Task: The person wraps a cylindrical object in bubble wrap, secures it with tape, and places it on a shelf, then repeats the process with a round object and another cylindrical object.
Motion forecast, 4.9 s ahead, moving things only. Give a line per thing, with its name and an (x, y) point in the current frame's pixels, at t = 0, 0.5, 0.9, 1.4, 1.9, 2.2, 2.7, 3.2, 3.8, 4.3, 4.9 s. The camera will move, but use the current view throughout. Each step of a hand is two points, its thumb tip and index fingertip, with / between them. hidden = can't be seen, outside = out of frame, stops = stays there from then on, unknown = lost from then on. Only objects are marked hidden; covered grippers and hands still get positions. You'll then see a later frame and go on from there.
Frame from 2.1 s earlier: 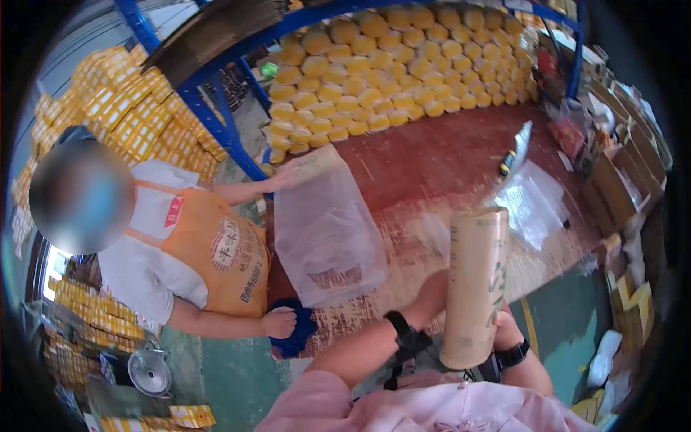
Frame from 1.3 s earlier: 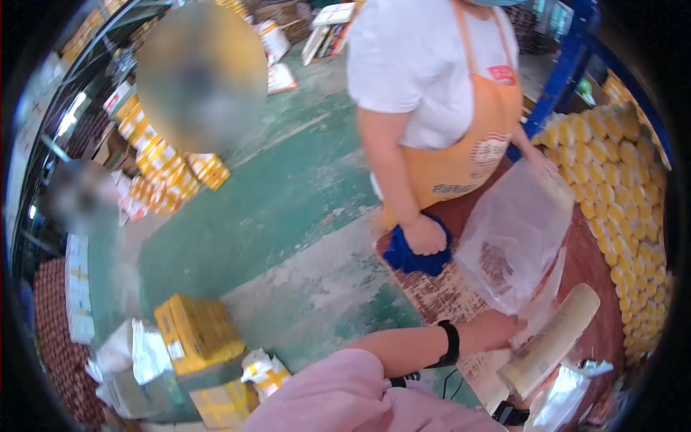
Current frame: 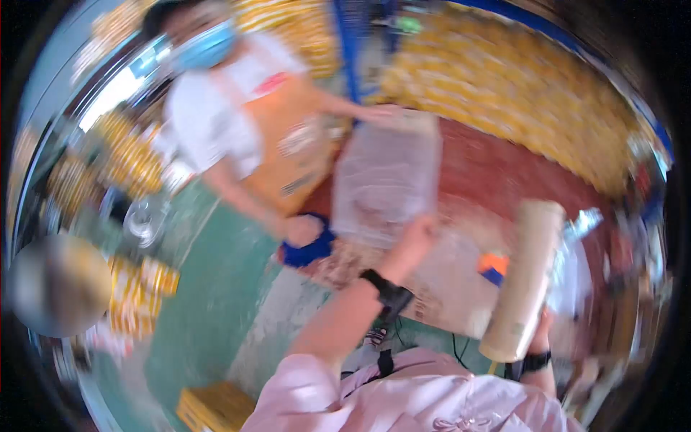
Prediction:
beige cylindrical package with green lettering: (526, 281) (515, 296) (472, 309) (472, 288) (472, 304) (455, 301) (455, 275) (427, 266) (429, 264) (416, 279) (405, 274)
clear bubble wrap pouch: (443, 265) (455, 227) (453, 216) (456, 222) (436, 233) (463, 251) (448, 222) (440, 212) (453, 224) (427, 205) (406, 205)
left hand: (436, 233)/(431, 230) (493, 215)/(490, 215) (493, 275)/(494, 271) (458, 263)/(458, 262) (453, 208)/(458, 212) (470, 245)/(481, 247) (448, 262)/(457, 255) (433, 270)/(413, 243) (428, 276)/(418, 238) (409, 268)/(409, 264) (393, 272)/(401, 262)
right hand: (545, 307)/(520, 295) (534, 329)/(521, 280) (467, 328)/(485, 292) (474, 306)/(476, 284) (472, 330)/(481, 298) (451, 332)/(470, 294) (447, 298)/(473, 279) (448, 257)/(458, 245) (456, 249)/(459, 250) (445, 240)/(448, 237) (439, 233)/(438, 226)

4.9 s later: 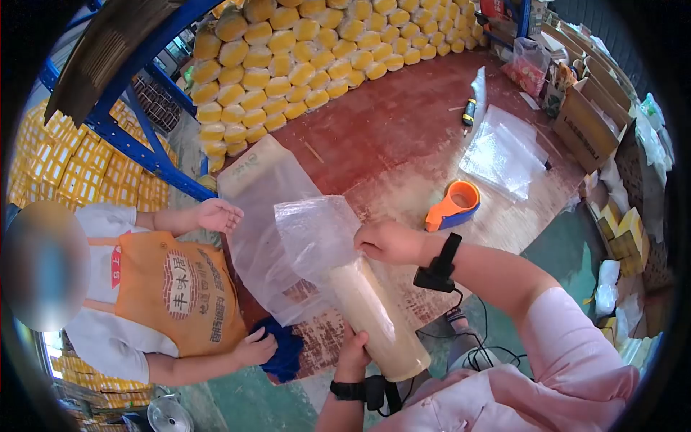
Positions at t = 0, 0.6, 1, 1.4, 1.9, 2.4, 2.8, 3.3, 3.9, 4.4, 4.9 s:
beige cylindrical package with green lettering: (377, 316) (382, 275) (395, 233) (394, 235) (400, 224) (395, 221) (392, 178) (368, 200) (411, 261) (394, 262) (387, 260)
clear bubble wrap pouch: (318, 238) (366, 224) (392, 214) (391, 215) (395, 216) (394, 213) (389, 184) (366, 200) (413, 261) (394, 259) (387, 263)
left hand: (365, 333)/(363, 306) (375, 287)/(361, 268) (402, 296)/(402, 290) (396, 291)/(382, 262) (393, 283)/(386, 281) (378, 265)/(377, 263) (336, 168)/(343, 189) (378, 249)/(368, 258) (415, 290)/(419, 258) (402, 295)/(409, 268) (363, 261)/(366, 259)
right hand: (368, 255)/(360, 250) (393, 325)/(400, 285) (409, 277)/(414, 261) (430, 266)/(428, 258) (429, 275)/(429, 256) (430, 269)/(429, 266) (428, 129)/(429, 143) (425, 175)/(427, 189) (446, 230)/(443, 224) (410, 238)/(410, 240) (404, 251)/(393, 243)

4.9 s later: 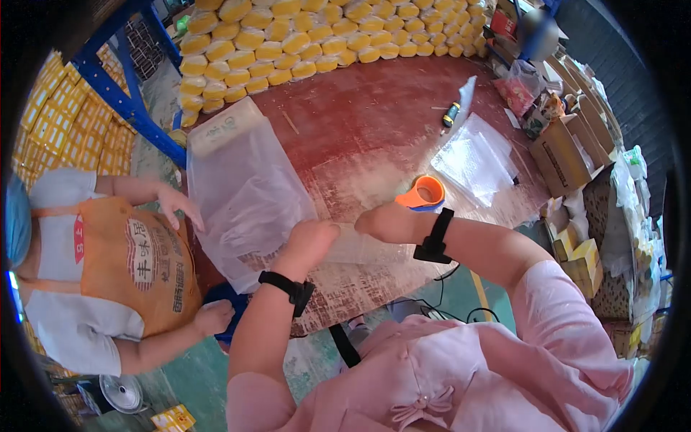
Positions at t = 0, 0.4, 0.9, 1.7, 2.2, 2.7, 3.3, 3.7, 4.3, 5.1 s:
beige cylindrical package with green lettering: (351, 243) (357, 250) (354, 254) (371, 238) (369, 223) (365, 240) (350, 235) (350, 234) (348, 237) (364, 224)
clear bubble wrap pouch: (351, 245) (357, 252) (353, 256) (374, 245) (383, 228) (369, 246) (354, 235) (353, 234) (350, 235) (374, 224)
orange and blue tape dispenser: (422, 194) (422, 194) (422, 194) (422, 194) (423, 178) (421, 230) (381, 259) (384, 255) (372, 257) (374, 259)
left hand: (327, 241)/(330, 239) (333, 252)/(332, 251) (322, 253)/(324, 251) (365, 257)/(380, 244) (365, 260)/(376, 227) (358, 257)/(366, 233) (354, 265)/(350, 226) (352, 264)/(342, 229) (354, 264)/(340, 230) (346, 269)/(356, 234)
right hand: (369, 236)/(359, 227) (389, 248)/(384, 238) (393, 251)/(389, 241) (405, 278)/(401, 270) (425, 206)/(425, 194) (433, 254)/(425, 247) (392, 274)/(389, 271) (399, 273)/(395, 268) (393, 267)/(386, 265) (381, 276)/(380, 273)

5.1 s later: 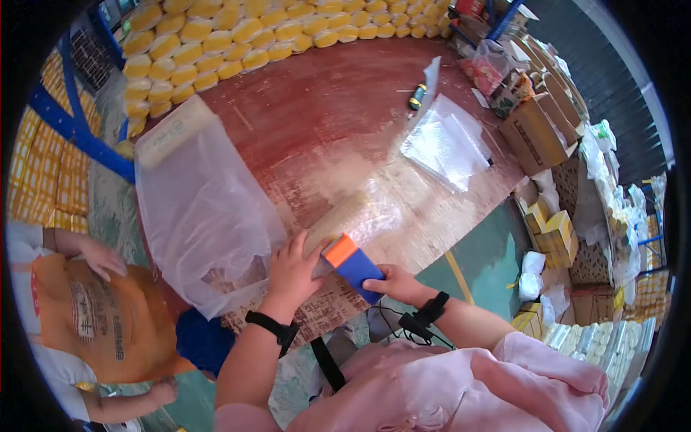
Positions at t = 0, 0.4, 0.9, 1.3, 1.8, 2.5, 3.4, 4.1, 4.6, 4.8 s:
beige cylindrical package with green lettering: (337, 227) (339, 223) (349, 227) (337, 206) (327, 196) (313, 175) (313, 173) (332, 189) (321, 175) (319, 175)
clear bubble wrap pouch: (348, 225) (348, 219) (359, 225) (345, 203) (335, 191) (320, 170) (318, 167) (336, 184) (328, 168) (324, 171)
orange and blue tape dispenser: (354, 268) (364, 279) (372, 285) (357, 249) (363, 255) (342, 216) (348, 208) (374, 221) (362, 188) (358, 216)
left hand: (322, 278)/(329, 239) (315, 269)/(320, 229) (321, 268)/(339, 237) (318, 244)/(321, 192) (308, 225)/(308, 181) (294, 208)/(294, 161) (291, 213)/(295, 165) (312, 235)/(313, 188) (309, 212)/(305, 161) (308, 210)/(298, 162)
right hand: (363, 283)/(360, 278) (369, 295)/(368, 294) (374, 296)/(372, 299) (360, 264)/(359, 265) (368, 267)/(371, 273) (347, 233)/(347, 239) (355, 224)/(357, 230) (377, 239)/(380, 250) (368, 186)/(362, 208) (368, 226)/(367, 239)

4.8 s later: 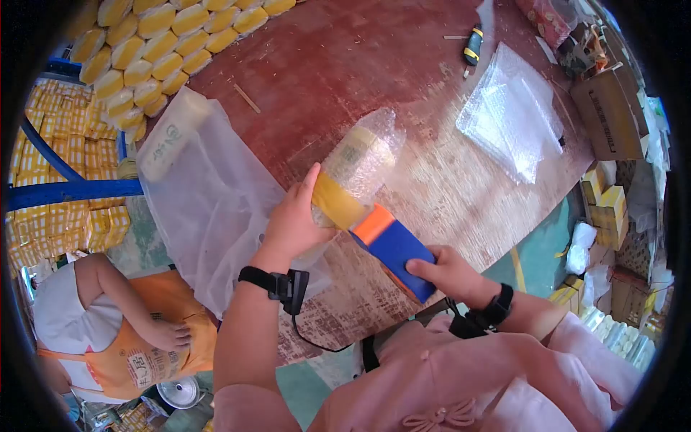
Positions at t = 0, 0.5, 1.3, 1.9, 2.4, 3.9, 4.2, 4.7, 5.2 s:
beige cylindrical package with green lettering: (345, 181) (346, 182) (347, 182) (366, 202) (366, 198) (382, 277) (392, 289) (399, 270) (410, 285)
clear bubble wrap pouch: (352, 175) (353, 173) (355, 175) (372, 201) (366, 198) (401, 264) (405, 285) (400, 261) (421, 283)
orange and blue tape dispenser: (394, 252) (391, 248) (398, 259) (509, 201) (491, 145) (459, 161) stops
left hand: (333, 229)/(315, 166) (336, 231)/(318, 167) (350, 222)/(331, 166) (378, 236)/(396, 179) (411, 197)/(402, 168) (333, 303)/(350, 255) (355, 297)/(380, 288) (385, 269)/(360, 205) (372, 284)/(387, 262)
right hand: (406, 266)/(407, 268) (391, 252)/(403, 259) (407, 254)/(419, 262) (512, 181)/(495, 195) (487, 170)/(482, 169) (417, 279)/(414, 223) (422, 284)/(412, 280) (406, 241)/(395, 224) (438, 295)/(432, 253)

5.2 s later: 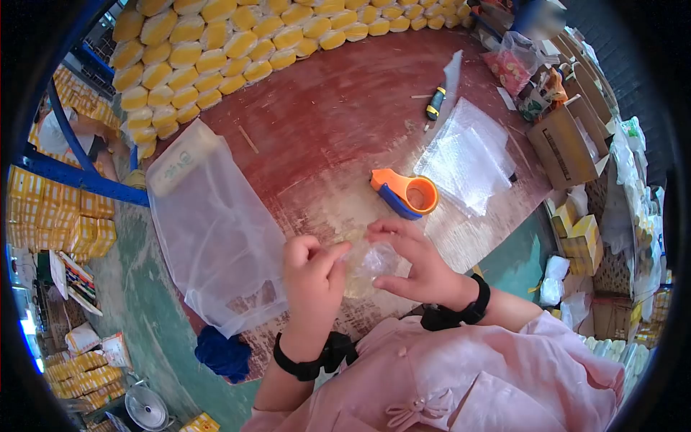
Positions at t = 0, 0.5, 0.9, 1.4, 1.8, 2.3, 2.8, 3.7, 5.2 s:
beige cylindrical package with green lettering: (358, 265) (352, 266) (353, 272) (343, 272) (347, 269) (359, 273) (363, 265) (349, 272) (409, 220)
clear bubble wrap pouch: (366, 264) (361, 278) (360, 283) (348, 279) (352, 279) (362, 273) (367, 265) (349, 272) (409, 222)
orange and blue tape dispenser: (405, 192) (405, 192) (405, 192) (405, 192) (405, 192) (403, 194) (443, 236) (414, 262) (447, 226)
left hand: (334, 266)/(343, 247) (335, 283)/(346, 268) (334, 285)/(341, 275) (339, 271)/(319, 239) (364, 293)/(342, 259) (380, 302)/(357, 272) (384, 294)/(362, 267) (379, 293)/(363, 268) (427, 207)/(425, 182)
right hand: (380, 274)/(371, 240) (376, 277)/(363, 278) (378, 270)/(362, 272) (350, 275)/(338, 275) (345, 253)/(338, 221) (399, 219)/(408, 203) (479, 223)/(454, 225) (430, 234)/(423, 248) (470, 220)/(449, 218)

